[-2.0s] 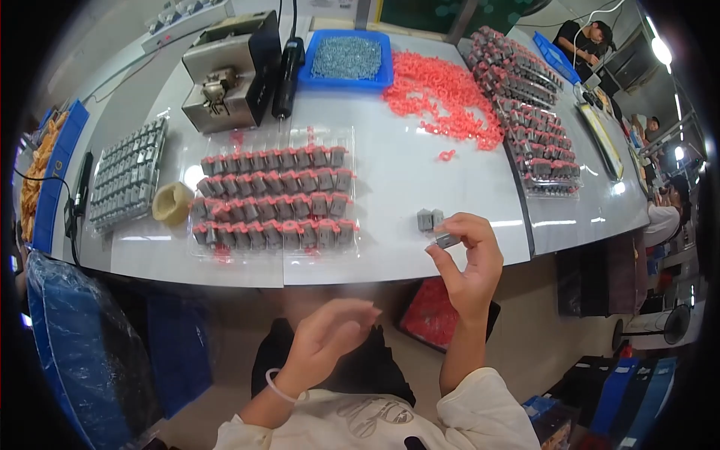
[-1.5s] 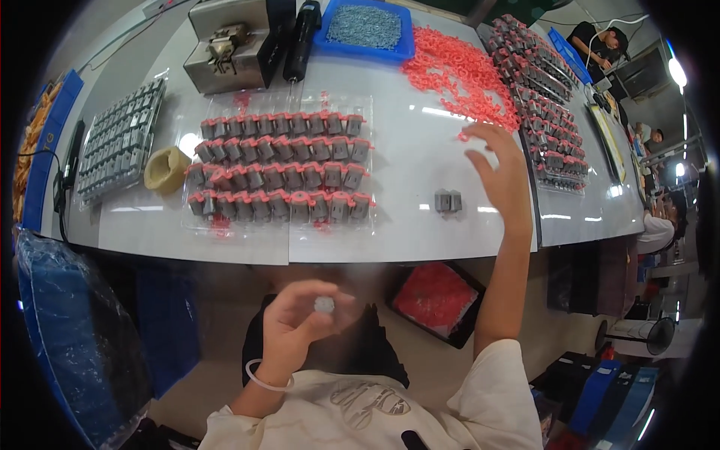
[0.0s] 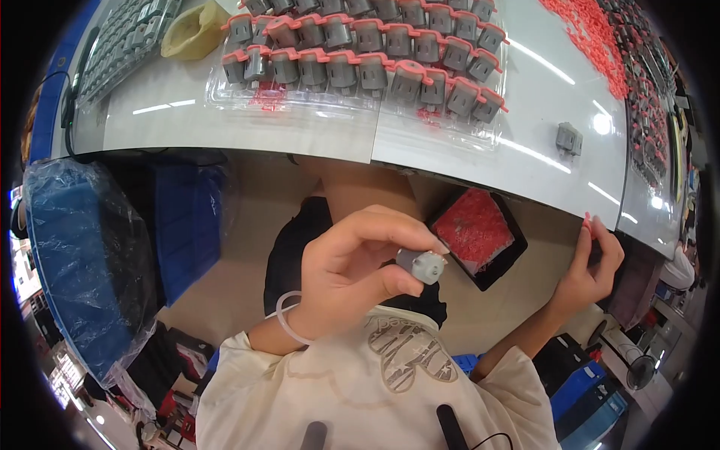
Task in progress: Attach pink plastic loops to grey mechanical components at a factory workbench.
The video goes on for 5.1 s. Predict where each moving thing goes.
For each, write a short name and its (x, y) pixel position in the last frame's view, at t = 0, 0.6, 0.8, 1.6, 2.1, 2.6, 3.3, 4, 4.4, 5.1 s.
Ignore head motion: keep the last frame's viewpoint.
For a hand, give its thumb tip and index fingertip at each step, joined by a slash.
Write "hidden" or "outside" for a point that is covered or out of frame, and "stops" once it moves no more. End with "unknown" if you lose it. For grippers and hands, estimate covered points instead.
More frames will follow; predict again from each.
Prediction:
small grey motor: (424, 265) (405, 272) (405, 271) (432, 311) (431, 282) (521, 237) outside stops
small grey motor: (575, 143) (575, 143) (575, 143) (575, 143) (575, 143) (575, 143) (575, 143) (587, 146) (590, 136) (409, 279)
pink plastic loop: (587, 219) (419, 275) (421, 271) (448, 321) (446, 290) (525, 217) outside stops
left hand: (424, 288)/(420, 236) (417, 307)/(402, 249) (419, 302)/(397, 245) (437, 339)/(384, 294) (436, 299)/(426, 265) (419, 282)/(436, 216) (392, 279)/(400, 257) (410, 284)/(418, 276) (412, 277)/(423, 272) (417, 301)/(430, 243)
right hand: (588, 236)/(597, 221) (424, 293)/(433, 272) (419, 304)/(432, 273) (426, 350)/(441, 312) (433, 325)/(441, 283) (537, 198)/(546, 184) (552, 23)/outside (569, 148)/(586, 134) (575, 134)/(578, 122) (426, 294)/(434, 262)

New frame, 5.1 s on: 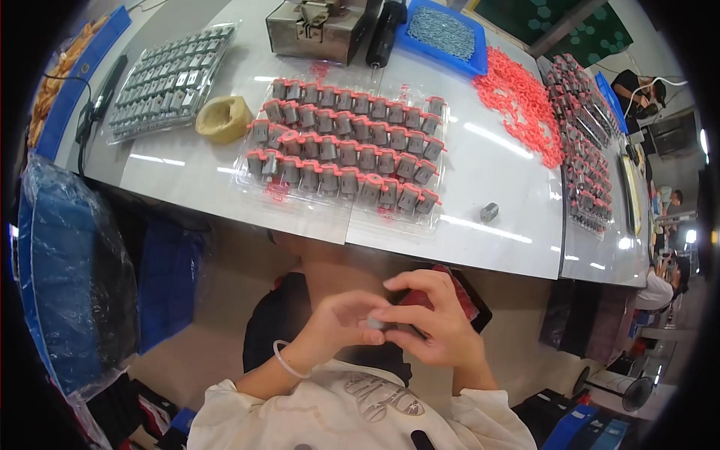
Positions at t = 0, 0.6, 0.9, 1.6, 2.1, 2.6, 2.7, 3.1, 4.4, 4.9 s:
small grey motor: (375, 322) (348, 303) (345, 307) (359, 331) (361, 364) (373, 370) (376, 365) (374, 345) (421, 96) (419, 97)
pink plastic loop: hidden hidden hidden (381, 334) (370, 363) (384, 370) (386, 364) (387, 343) (420, 89) (418, 93)
left hand: (381, 341)/(389, 301) (355, 322)/(360, 287) (350, 326)/(350, 296) (354, 340)/(357, 313) (361, 368)/(363, 347) (376, 375)/(376, 358) (381, 372)/(379, 355) (380, 358)/(374, 335) (328, 302)/(335, 288) (324, 298)/(330, 288)
right hand: (388, 337)/(392, 309) (520, 96)/(517, 87) (517, 98)/(521, 91) (375, 349)/(388, 319) (373, 393)/(381, 362) (382, 389)/(388, 364) (384, 382)/(394, 363) (386, 361)/(391, 330) (419, 99)/(421, 91) (420, 106)/(412, 89)

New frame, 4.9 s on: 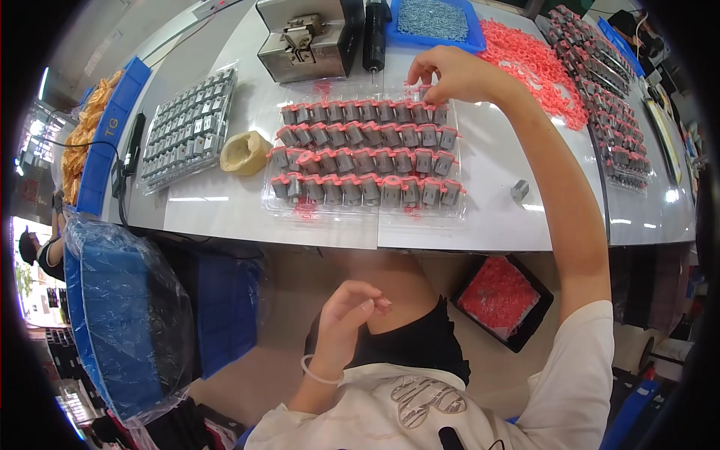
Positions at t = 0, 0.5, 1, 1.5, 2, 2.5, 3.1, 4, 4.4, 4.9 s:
small grey motor: (520, 190) (520, 190) (517, 229) (396, 314) (392, 309) (420, 311) (451, 317) (430, 309) (431, 299) (426, 303)
left hand: (369, 304)/(374, 293) (369, 304)/(374, 293) (402, 313)/(412, 299) (404, 323)/(412, 305) (396, 322)/(394, 299) (422, 323)/(423, 300) (451, 327)/(455, 309) (426, 320)/(435, 307) (434, 305)/(444, 293) (424, 307)/(435, 292)
right hand: (430, 98)/(418, 83) (443, 93)/(438, 76) (510, 250)/(511, 228) (525, 177)/(520, 144) (503, 81)/(500, 66) (528, 68)/(525, 59) (531, 68)/(527, 59) (519, 69)/(519, 64) (531, 61)/(526, 57) (532, 56)/(528, 51)

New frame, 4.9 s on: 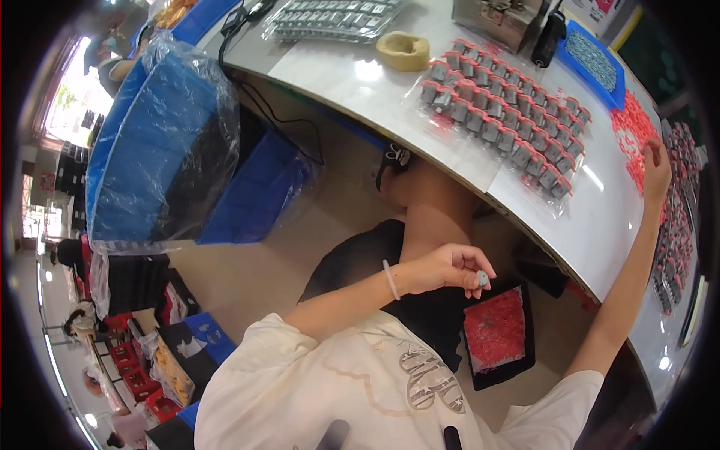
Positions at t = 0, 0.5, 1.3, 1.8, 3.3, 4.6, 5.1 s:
small grey motor: (481, 278) (521, 167) (514, 197) (506, 215) (555, 139) (561, 98) (561, 98)
pink plastic loop: hidden (647, 132) (535, 196) (520, 216) (560, 128) (564, 92) (564, 92)
left hand: (478, 280)/(489, 275) (533, 194)/(531, 139) (530, 219)/(522, 169) (521, 245)/(517, 173) (464, 243)/(498, 235) (356, 29)/outside (387, 37)/(384, 21)
right hand: (649, 146)/(648, 139) (641, 133)/(651, 123) (539, 197)/(553, 183) (526, 224)/(532, 210) (567, 156)/(569, 133) (650, 158)/(646, 155) (644, 160)/(642, 158)

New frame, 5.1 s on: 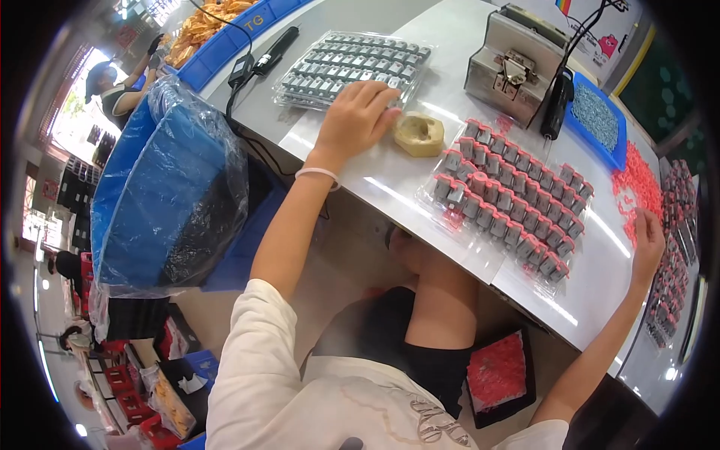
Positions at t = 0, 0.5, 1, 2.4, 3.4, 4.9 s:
bunch of grey motors: hidden (380, 91) (379, 99) (596, 327) (602, 309) (603, 314)
left hand: (398, 113)/(396, 95) (398, 90)/(381, 88) (393, 93)/(378, 91) (468, 379)/(479, 355) (449, 345)/(459, 343) (441, 340)/(447, 340)
right hand: (640, 214)/(637, 210) (635, 215)/(632, 212) (632, 215)/(630, 211) (609, 319)/(607, 299) (613, 309)/(618, 301) (612, 324)/(613, 314)

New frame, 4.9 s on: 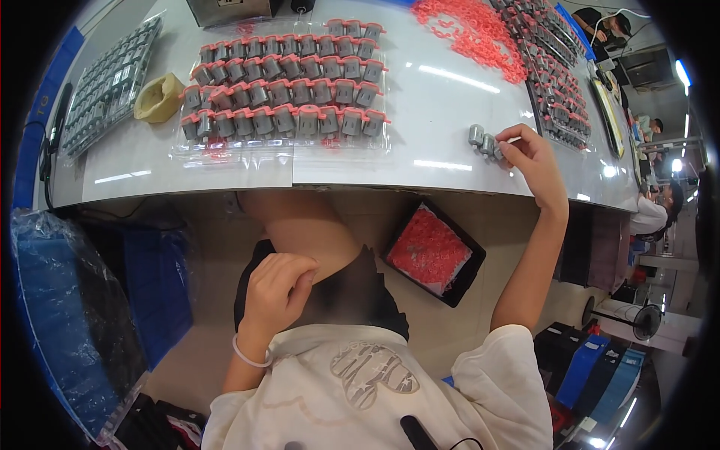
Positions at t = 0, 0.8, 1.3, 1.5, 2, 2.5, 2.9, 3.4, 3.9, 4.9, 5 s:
bunch of grey motors: (486, 143) (467, 138) (476, 132) (473, 134) (465, 134) stops
bunch of grey motors: hidden hidden hidden hidden hidden hidden (105, 101) (73, 117) (122, 143) (375, 251) (432, 222)
left hand: (309, 271)/(311, 267) (284, 263)/(288, 254) (276, 261)/(278, 246) (191, 212)/(191, 201) (102, 117)/(102, 103) (101, 99)/(100, 100) (113, 86)/(103, 98) (84, 94)/(81, 111) (343, 357)/(311, 306) (341, 287)/(321, 248) (329, 280)/(317, 253)
right hand: (503, 147)/(498, 138) (455, 141)/(470, 127) (460, 121)/(477, 128) (463, 121)/(478, 128) (488, 131)/(490, 119) (486, 133)/(485, 126) (484, 138)/(483, 129) (483, 137)/(482, 127) (317, 321)/(287, 294) (388, 256)/(387, 225) (435, 228)/(443, 198)

